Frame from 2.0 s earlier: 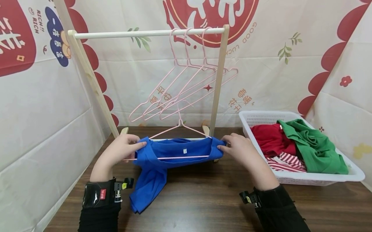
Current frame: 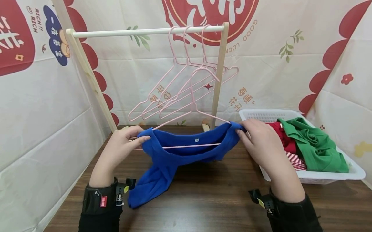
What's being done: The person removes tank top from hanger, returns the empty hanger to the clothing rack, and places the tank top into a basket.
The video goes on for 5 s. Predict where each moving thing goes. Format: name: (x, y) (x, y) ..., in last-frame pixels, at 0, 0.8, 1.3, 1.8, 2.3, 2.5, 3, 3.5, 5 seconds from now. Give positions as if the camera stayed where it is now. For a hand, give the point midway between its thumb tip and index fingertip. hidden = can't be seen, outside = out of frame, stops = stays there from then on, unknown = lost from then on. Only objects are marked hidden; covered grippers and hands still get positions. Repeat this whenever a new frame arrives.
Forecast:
blue tank top: (177, 157) (181, 162) (182, 159) (182, 156) (182, 155) (183, 154) (183, 158) (186, 163) (187, 168)
pink clothes hanger: (195, 128) (214, 137) (223, 133) (228, 130) (229, 129) (230, 128) (222, 131) (220, 136) (195, 128)
left hand: (155, 138) (169, 144) (160, 138) (153, 136) (151, 136) (151, 134) (159, 136) (168, 146) (135, 134)
right hand: (243, 130) (231, 130) (240, 124) (246, 120) (248, 120) (249, 120) (241, 123) (238, 126) (234, 130)

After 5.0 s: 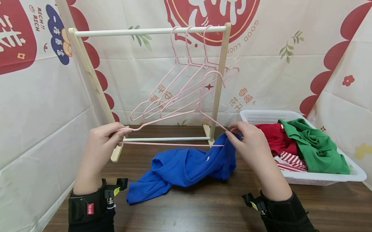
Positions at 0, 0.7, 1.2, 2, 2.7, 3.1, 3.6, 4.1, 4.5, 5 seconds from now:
pink clothes hanger: (195, 128) (185, 125) (179, 121) (169, 102) (169, 88) (172, 89) (143, 87) (116, 86) (109, 89) (128, 87)
left hand: (136, 133) (124, 128) (115, 129) (107, 124) (110, 120) (110, 124) (91, 126) (72, 130) (68, 131) (89, 123)
right hand: (234, 130) (237, 133) (243, 131) (239, 132) (237, 133) (238, 134) (239, 131) (235, 129) (232, 132) (225, 136)

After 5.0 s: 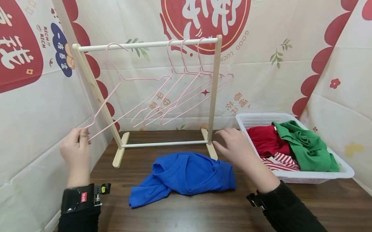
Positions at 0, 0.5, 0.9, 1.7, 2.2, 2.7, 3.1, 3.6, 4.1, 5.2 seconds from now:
pink clothes hanger: (128, 95) (146, 88) (154, 85) (164, 91) stops
left hand: (92, 130) (111, 118) (120, 111) (127, 111) (123, 110) (124, 111) (135, 122) (147, 137) (158, 151) (167, 163)
right hand: (221, 138) (215, 139) (213, 140) (212, 141) (210, 142) (204, 147) (198, 159) (194, 176) (193, 176) (201, 183)

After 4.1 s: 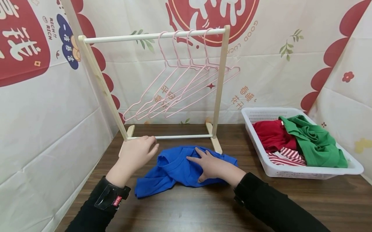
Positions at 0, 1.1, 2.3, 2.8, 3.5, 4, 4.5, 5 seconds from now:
blue tank top: (187, 168) (185, 171) (221, 158) (236, 139) (258, 110) (267, 95) (272, 92) (277, 100)
left hand: (163, 145) (172, 157) (193, 153) (197, 148) (204, 144) (206, 142) stops
right hand: (197, 169) (206, 176) (233, 146) (245, 123) (271, 88) (286, 70) (296, 66) (302, 75)

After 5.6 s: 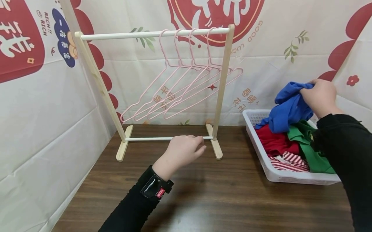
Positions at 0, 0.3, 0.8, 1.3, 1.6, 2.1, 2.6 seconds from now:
blue tank top: (280, 111) (279, 116) (267, 123) (265, 125) (263, 127) (263, 125) hidden

